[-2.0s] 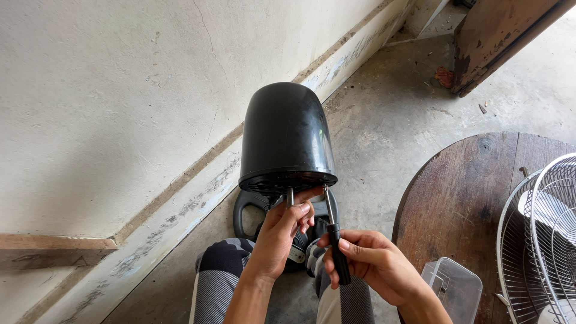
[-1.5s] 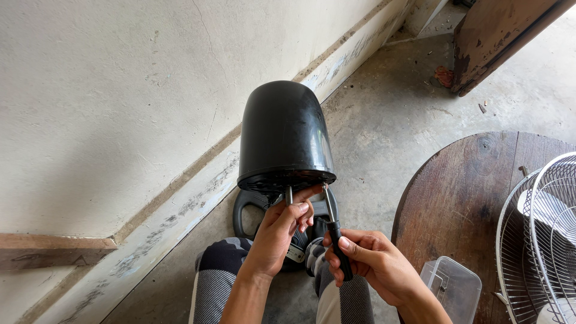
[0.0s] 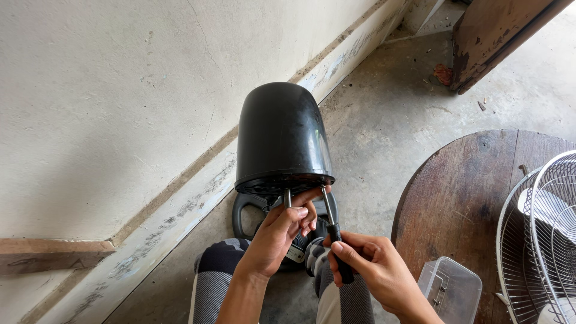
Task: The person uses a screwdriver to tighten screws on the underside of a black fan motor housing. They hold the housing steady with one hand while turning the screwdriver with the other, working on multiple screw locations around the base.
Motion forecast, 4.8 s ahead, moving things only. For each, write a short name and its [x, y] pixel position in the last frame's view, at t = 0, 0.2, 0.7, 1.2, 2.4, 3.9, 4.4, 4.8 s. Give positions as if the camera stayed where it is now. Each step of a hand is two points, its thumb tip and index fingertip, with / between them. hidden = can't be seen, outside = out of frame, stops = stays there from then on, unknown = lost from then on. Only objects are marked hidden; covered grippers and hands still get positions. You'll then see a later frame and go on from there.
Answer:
right hand: [336, 243]/[323, 244] [335, 243]/[327, 258] [332, 240]/[322, 248] [339, 235]/[315, 242] [336, 237]/[320, 241] [336, 232]/[310, 241] [338, 230]/[321, 243] [336, 232]/[320, 243]

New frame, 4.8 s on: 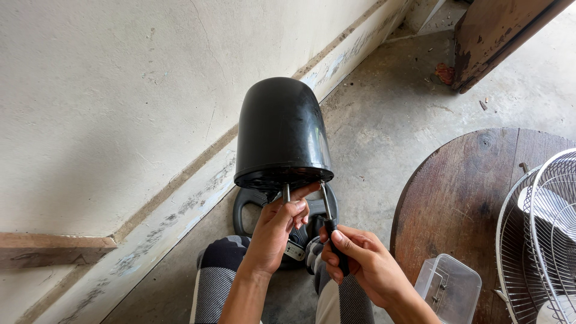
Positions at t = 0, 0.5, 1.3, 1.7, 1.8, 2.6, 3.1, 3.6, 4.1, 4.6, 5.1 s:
left hand: [300, 201]/[319, 190] [302, 202]/[321, 191] [302, 205]/[321, 198] [300, 206]/[321, 196] [300, 205]/[321, 198] [302, 206]/[319, 197] [301, 205]/[320, 197] [303, 205]/[320, 195] [304, 204]/[319, 203] [305, 204]/[323, 199] [307, 204]/[325, 196]
right hand: [336, 229]/[320, 240] [333, 233]/[320, 241] [333, 233]/[321, 241] [330, 234]/[318, 242] [330, 235]/[318, 244] [332, 237]/[324, 251] [331, 237]/[323, 249] [329, 237]/[326, 240] [336, 236]/[326, 232] [336, 244]/[319, 250] [336, 243]/[323, 249]

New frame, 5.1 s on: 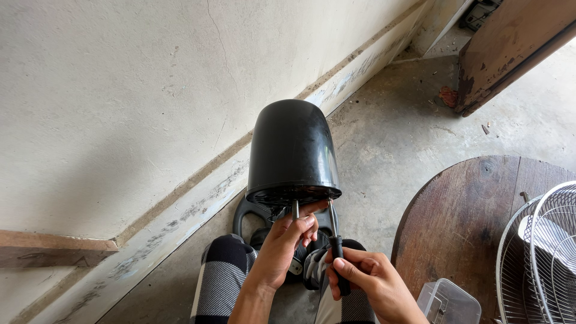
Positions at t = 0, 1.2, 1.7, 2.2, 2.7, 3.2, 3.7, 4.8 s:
right hand: [337, 257]/[324, 263] [344, 249]/[320, 250] [341, 250]/[325, 257] [339, 253]/[325, 256] [337, 253]/[326, 257] [334, 253]/[327, 252] [335, 256]/[313, 254] [337, 262]/[315, 259]

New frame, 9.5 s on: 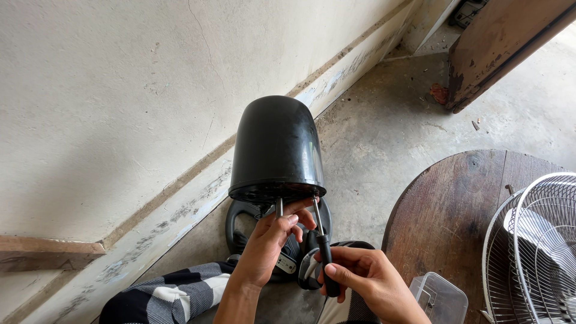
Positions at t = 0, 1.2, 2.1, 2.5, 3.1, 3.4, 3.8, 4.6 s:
left hand: [292, 215]/[313, 206] [292, 219]/[319, 203] [293, 220]/[320, 204] [294, 221]/[322, 205] [294, 221]/[320, 204] [293, 223]/[322, 206] [280, 206]/[319, 201] [294, 205]/[317, 200]
right hand: [328, 263]/[317, 261] [324, 269]/[320, 259] [320, 270]/[322, 262] [318, 269]/[321, 260] [322, 259]/[310, 267] [323, 271]/[306, 263] [325, 267]/[310, 262] [325, 263]/[312, 264]

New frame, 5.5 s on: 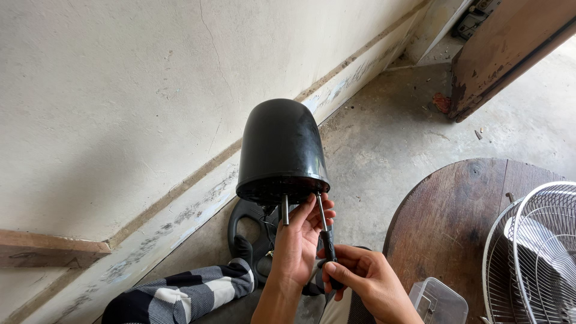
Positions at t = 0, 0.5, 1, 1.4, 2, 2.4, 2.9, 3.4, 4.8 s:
left hand: [309, 198]/[323, 197] [309, 200]/[322, 199] [310, 197]/[323, 194] [309, 196]/[322, 196] [311, 196]/[319, 196] [311, 196]/[319, 196] [309, 194]/[320, 194] [308, 194]/[318, 194] [324, 229]/[331, 222]
right hand: [328, 261]/[318, 259] [327, 261]/[318, 259] [325, 261]/[319, 254] [324, 261]/[319, 255] [323, 262]/[322, 255] [322, 263]/[323, 255] [336, 255]/[313, 253] [331, 255]/[317, 259] [332, 256]/[328, 244]

